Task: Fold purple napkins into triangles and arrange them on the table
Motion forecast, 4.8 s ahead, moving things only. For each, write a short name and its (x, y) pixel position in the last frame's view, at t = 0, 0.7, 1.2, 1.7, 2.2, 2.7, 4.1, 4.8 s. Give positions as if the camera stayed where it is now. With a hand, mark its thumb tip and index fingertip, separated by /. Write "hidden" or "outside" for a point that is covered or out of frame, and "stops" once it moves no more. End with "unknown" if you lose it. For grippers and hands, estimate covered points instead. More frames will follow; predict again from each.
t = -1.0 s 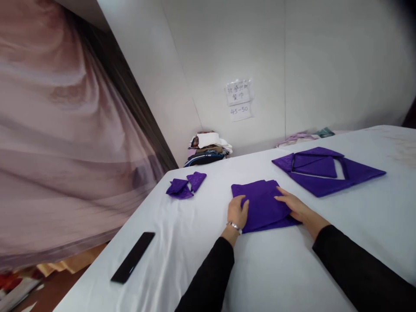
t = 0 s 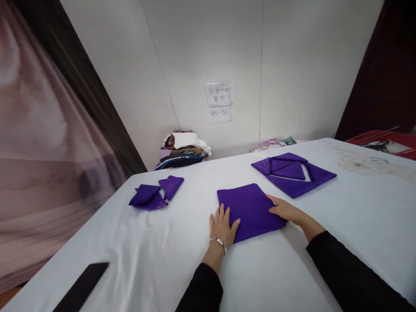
right hand: (269, 208)/(263, 194) (272, 205)/(270, 193) (248, 226)/(243, 212) (270, 221)/(266, 208) (224, 236)/(216, 221) (207, 205)/(205, 196) (222, 253)/(218, 225) (290, 226)/(279, 217)

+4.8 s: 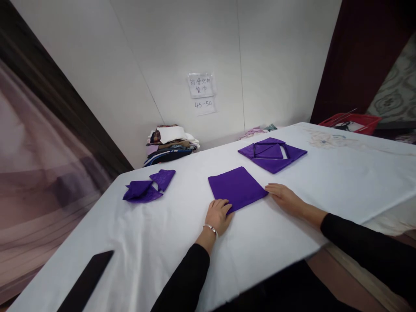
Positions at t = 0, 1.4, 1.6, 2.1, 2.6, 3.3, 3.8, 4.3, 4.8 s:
purple cloth napkin: (237, 188) (237, 188) (237, 188) (237, 188) (237, 188) (234, 189) (227, 204) (220, 200) (230, 209)
left hand: (232, 211)/(232, 204) (227, 211)/(226, 208) (238, 199)/(230, 191) (231, 191)/(219, 186) (220, 184)/(212, 181) (239, 204)/(244, 200) (221, 228)/(228, 214) (207, 232)/(217, 219) (219, 242)/(225, 230)
right hand: (270, 195)/(261, 190) (262, 209)/(255, 195) unknown

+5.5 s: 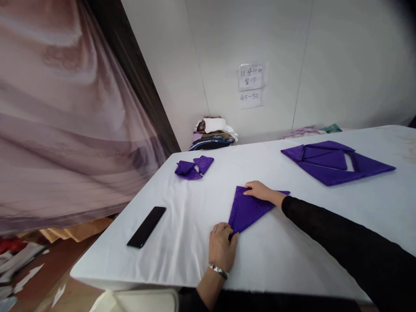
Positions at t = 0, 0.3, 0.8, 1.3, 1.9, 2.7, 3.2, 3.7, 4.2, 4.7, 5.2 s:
left hand: (234, 235)/(235, 236) (232, 232)/(232, 237) (228, 235)/(230, 235) (226, 231)/(228, 231) (225, 230)/(227, 233) (250, 206)/(247, 196) (258, 202)/(245, 191) stops
right hand: (245, 193)/(247, 194) (242, 193)/(242, 190) (242, 191)/(241, 185) (242, 188)/(241, 183) (242, 189)/(240, 183) (243, 189)/(240, 181) (247, 186)/(244, 179) (262, 180)/(259, 176) (255, 192)/(252, 184) (268, 182)/(266, 174) unknown

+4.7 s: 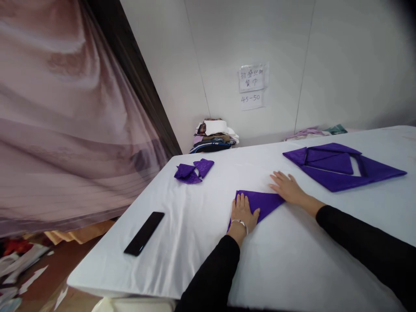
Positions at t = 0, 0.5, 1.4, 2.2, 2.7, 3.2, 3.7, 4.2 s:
left hand: (258, 208)/(246, 197) (256, 210)/(246, 195) (250, 216)/(240, 201) (243, 232)/(231, 215) (264, 220)/(247, 201) (265, 220)/(248, 202) (265, 221)/(249, 201) (259, 226)/(245, 207)

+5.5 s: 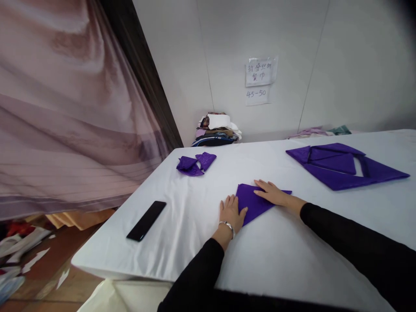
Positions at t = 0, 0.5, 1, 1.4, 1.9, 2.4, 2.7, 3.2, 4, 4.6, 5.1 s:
purple cloth napkin: (254, 202) (252, 203) (250, 203) (249, 204) (250, 204) (250, 205) (251, 205) (252, 204) (250, 204) (248, 206) (248, 214)
right hand: (255, 193)/(251, 183) (248, 186)/(246, 187) (247, 186)/(246, 188) (246, 186)/(246, 188) (245, 186)/(244, 188) (244, 187)/(243, 189) (244, 188)/(241, 185) (239, 189)/(235, 185) (263, 203)/(257, 191) (266, 212)/(257, 197) (263, 245)/(242, 234)

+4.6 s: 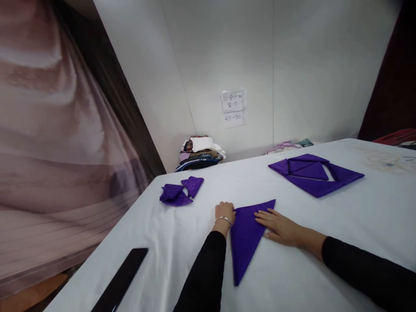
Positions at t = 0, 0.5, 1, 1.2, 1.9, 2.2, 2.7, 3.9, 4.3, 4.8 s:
purple cloth napkin: (247, 232) (249, 242) (248, 237) (250, 241) (251, 227) (250, 224) stops
left hand: (235, 212)/(235, 212) (227, 231)/(225, 232) (226, 240)/(229, 228) (226, 244)/(234, 242) (235, 248)/(235, 245) (233, 241)/(234, 247) (233, 241)/(234, 246) (227, 239)/(227, 245) (225, 241)/(226, 245) (236, 227)/(235, 221)
right hand: (266, 236)/(254, 220) (273, 280)/(248, 272) unknown

